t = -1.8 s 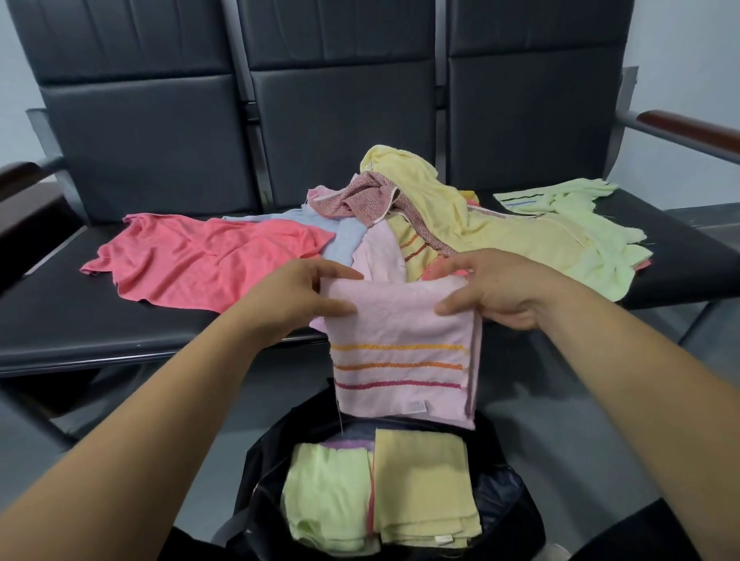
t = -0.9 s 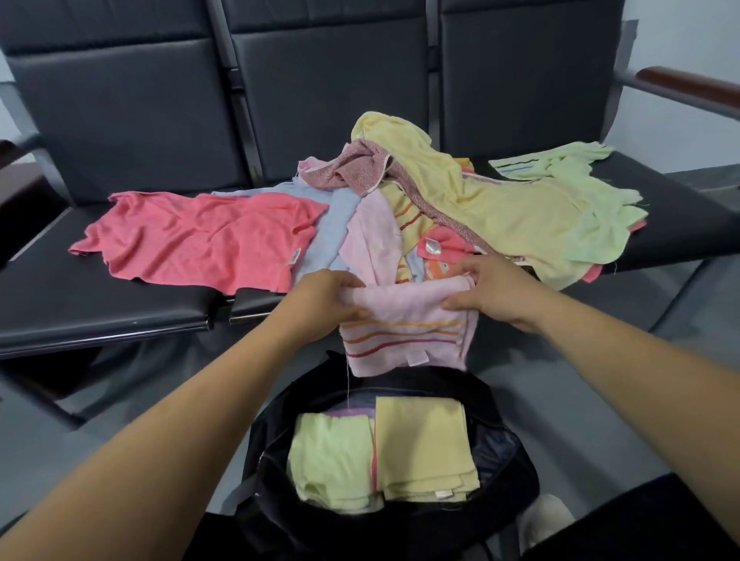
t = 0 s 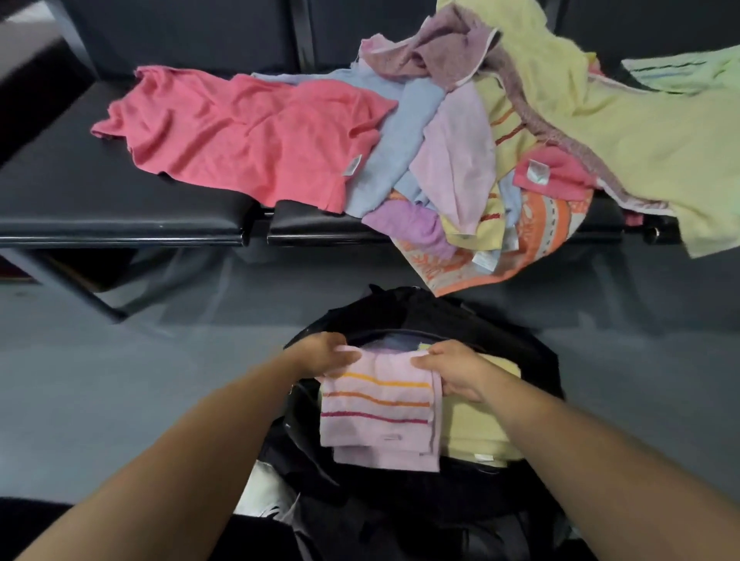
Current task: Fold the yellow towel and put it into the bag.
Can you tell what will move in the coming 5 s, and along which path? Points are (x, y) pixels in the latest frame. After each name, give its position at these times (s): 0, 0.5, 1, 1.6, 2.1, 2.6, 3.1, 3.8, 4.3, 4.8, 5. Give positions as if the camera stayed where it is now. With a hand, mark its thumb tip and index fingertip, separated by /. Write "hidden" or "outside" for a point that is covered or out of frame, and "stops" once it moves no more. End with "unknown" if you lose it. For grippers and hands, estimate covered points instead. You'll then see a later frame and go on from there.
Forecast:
pink striped towel: (380, 406) (376, 390) (370, 394) (363, 387) stops
yellow towel: (613, 121) (613, 121) (613, 121) (613, 121) (613, 121) (608, 112) (558, 156) (560, 134) (491, 194) (449, 295) (460, 245)
brown leaf-patterned towel: (457, 56) (457, 56) (457, 56) (457, 56) (457, 56) (457, 56) (490, 70) (591, 39) outside stops
left hand: (359, 354)/(344, 353) (348, 373)/(338, 380) (338, 389)/(331, 387) (378, 209)/(381, 220) (473, 197)/(460, 164) (471, 196)/(461, 164) (504, 207)/(523, 175) (571, 100)/(528, 165) (562, 203)/(576, 193) (482, 268)/(508, 262) (468, 275)/(496, 280)
right hand: (412, 364)/(418, 366) (399, 370)/(412, 366) (395, 385)/(398, 378) (439, 224)/(439, 237) (598, 160)/(617, 155) (632, 142)/(631, 154) (562, 208)/(597, 187) (671, 94)/(691, 105) (611, 128)/(599, 154) (488, 228)/(485, 215) (482, 209)/(476, 230)

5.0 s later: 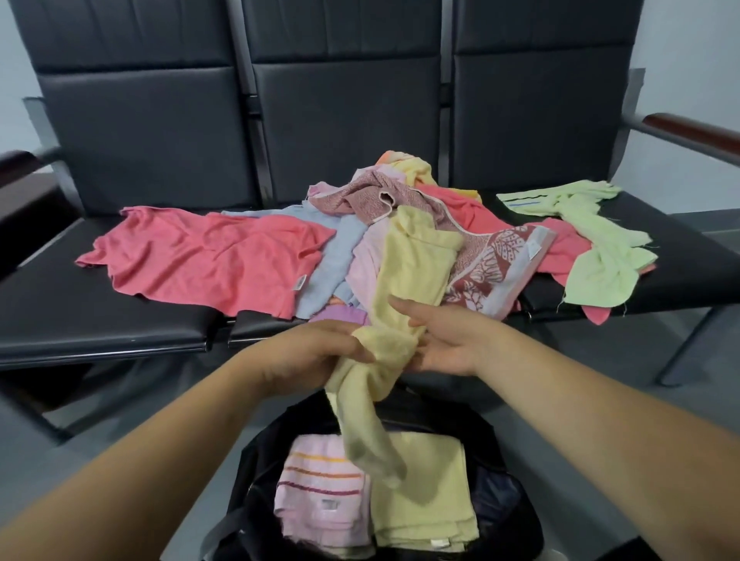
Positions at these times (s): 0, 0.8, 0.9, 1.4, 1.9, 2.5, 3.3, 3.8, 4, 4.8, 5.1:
yellow towel: (387, 335) (387, 383) (389, 390) (385, 354) (386, 385) (385, 392) (399, 380) (388, 413) (384, 428) (383, 399) (394, 384)
left hand: (369, 359)/(396, 361) (371, 349)/(406, 327) (385, 346)/(415, 333) (344, 283)/(367, 277) (362, 330)/(347, 308) (389, 315)/(384, 323) (324, 348)/(315, 355) (356, 347)/(371, 321) (369, 351)/(365, 355) (324, 373)/(301, 372) (334, 333)/(327, 345)
right hand: (385, 310)/(385, 325) (410, 282)/(391, 317) (402, 296)/(392, 304) (445, 253)/(448, 260) (415, 285)/(419, 284) (393, 305)/(388, 312) (481, 260)/(478, 274) (425, 313)/(407, 320) (353, 378)/(375, 361) (408, 313)/(411, 316) (455, 288)/(452, 293)

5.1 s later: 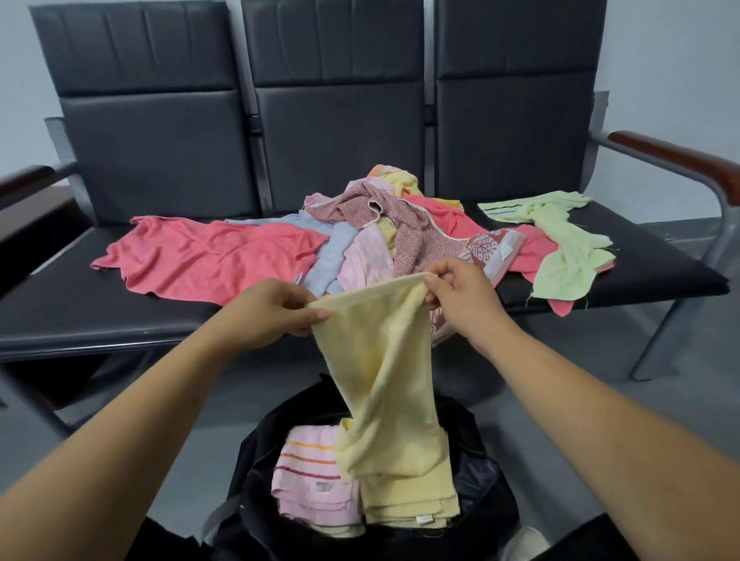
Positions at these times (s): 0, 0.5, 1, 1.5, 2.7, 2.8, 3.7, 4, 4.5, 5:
yellow towel: (382, 372) (376, 205) (355, 267) (348, 292) (349, 291) (350, 287) (377, 308) (366, 309) (365, 318) (362, 292)
left hand: (325, 314)/(319, 325) (296, 14)/(300, 40) (252, 32)/(254, 33) (317, 93)/(314, 100) (308, 207)/(331, 200) (304, 208)/(326, 201) (330, 242)/(344, 249) (316, 256)/(313, 262) (315, 249)/(317, 236) (317, 250)/(322, 239)
right hand: (427, 278)/(423, 282) outside (426, 50)/(416, 53) (351, 126)/(339, 134) (379, 255)/(367, 267) (383, 260)/(365, 263) (411, 239)/(395, 240) (403, 248)/(399, 242) (408, 233)/(398, 229) (408, 228)/(396, 224)

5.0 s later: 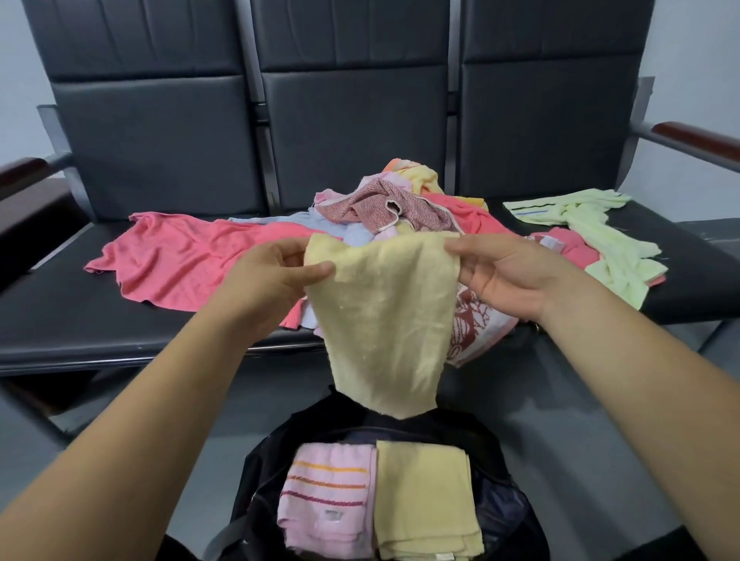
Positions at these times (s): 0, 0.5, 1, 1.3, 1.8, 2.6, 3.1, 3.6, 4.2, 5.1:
yellow towel: (385, 318) (395, 332) (391, 333) (394, 325) (396, 295) (401, 343) (410, 370) (388, 348) (418, 368) (437, 506)
left hand: (333, 268)/(338, 253) (328, 256)/(331, 267) (327, 262)/(318, 271) (331, 251)/(330, 254) (345, 283)/(323, 201) (349, 294)/(349, 292) (354, 317)/(354, 292) (346, 289)/(347, 288) (357, 338)/(358, 333) (397, 470)/(384, 471)
right hand: (442, 243)/(427, 236) (442, 234)/(429, 237) (440, 252)/(440, 249) (441, 249)/(439, 241) (420, 260)/(433, 191) (416, 296)/(414, 288) (429, 282)/(411, 259) (423, 279)/(431, 268) (433, 319)/(436, 310) (454, 460)/(463, 456)

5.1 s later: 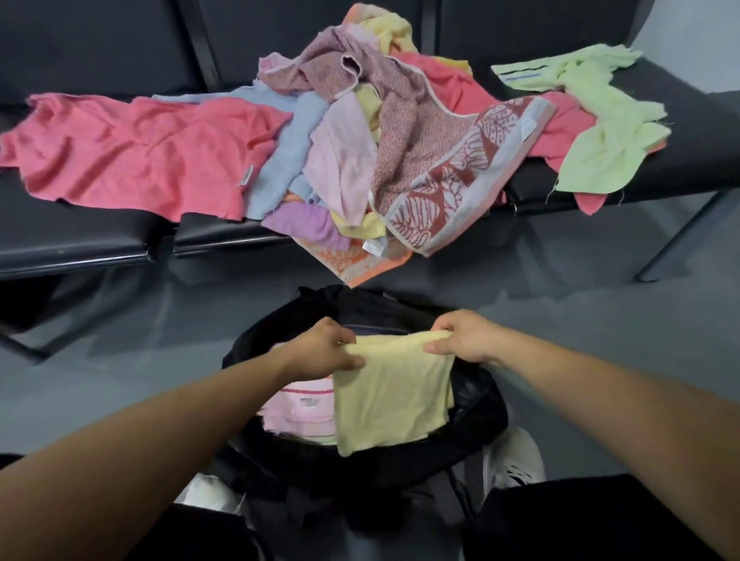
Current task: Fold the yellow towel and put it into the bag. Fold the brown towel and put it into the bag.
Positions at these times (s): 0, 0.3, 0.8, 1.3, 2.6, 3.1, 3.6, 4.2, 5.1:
yellow towel: (392, 387) (388, 368) (385, 361) (382, 367) (400, 378) stops
brown leaf-patterned towel: (434, 145) (434, 145) (434, 145) (434, 145) (433, 127) (423, 106) (402, 215) (356, 212) (343, 249)
left hand: (362, 360)/(349, 361) (367, 350)/(352, 340) (361, 348)/(360, 350) (348, 379)/(345, 380) (297, 181)/(288, 174) (300, 192)/(291, 187) (392, 65)/(361, 68) (334, 125)/(366, 94) outside
right hand: (420, 347)/(429, 343) (414, 341)/(429, 352) (407, 369)/(420, 370) (406, 385)/(422, 390) (379, 175)/(398, 183) (394, 108)/(395, 131) outside outside (377, 141)/(358, 108)

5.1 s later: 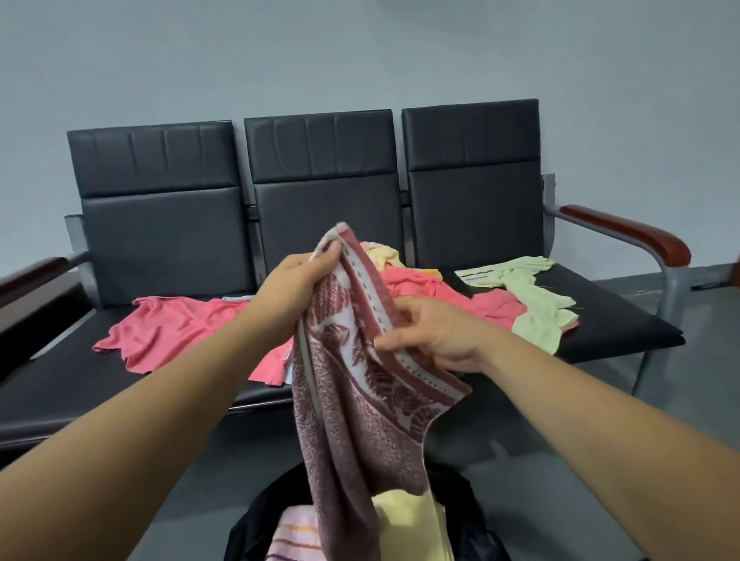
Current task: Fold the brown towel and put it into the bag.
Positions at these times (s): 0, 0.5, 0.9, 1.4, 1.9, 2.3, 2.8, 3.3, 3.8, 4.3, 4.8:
brown leaf-patterned towel: (361, 399) (354, 414) (363, 403) (361, 419) (353, 422) (355, 418) (375, 406) (379, 402) (359, 335) (361, 315) (359, 352)
left hand: (343, 249)/(351, 280) (266, 275)/(276, 297) (289, 287)/(304, 281) (342, 303)/(345, 308) (354, 275)/(344, 283) (353, 325)/(334, 322) (350, 318)/(353, 320) (326, 332)/(303, 336) (315, 195)/(294, 204) (285, 162)/(282, 167) (291, 199)/(297, 201)
right hand: (378, 345)/(369, 329) (436, 330)/(442, 331) (459, 301)/(470, 303) (406, 280)/(402, 272) (337, 299)/(365, 319) (358, 296)/(379, 320) (401, 296)/(392, 304) (415, 305)/(405, 308) (426, 203)/(416, 198) (401, 167)/(396, 173) (403, 204)/(405, 209)

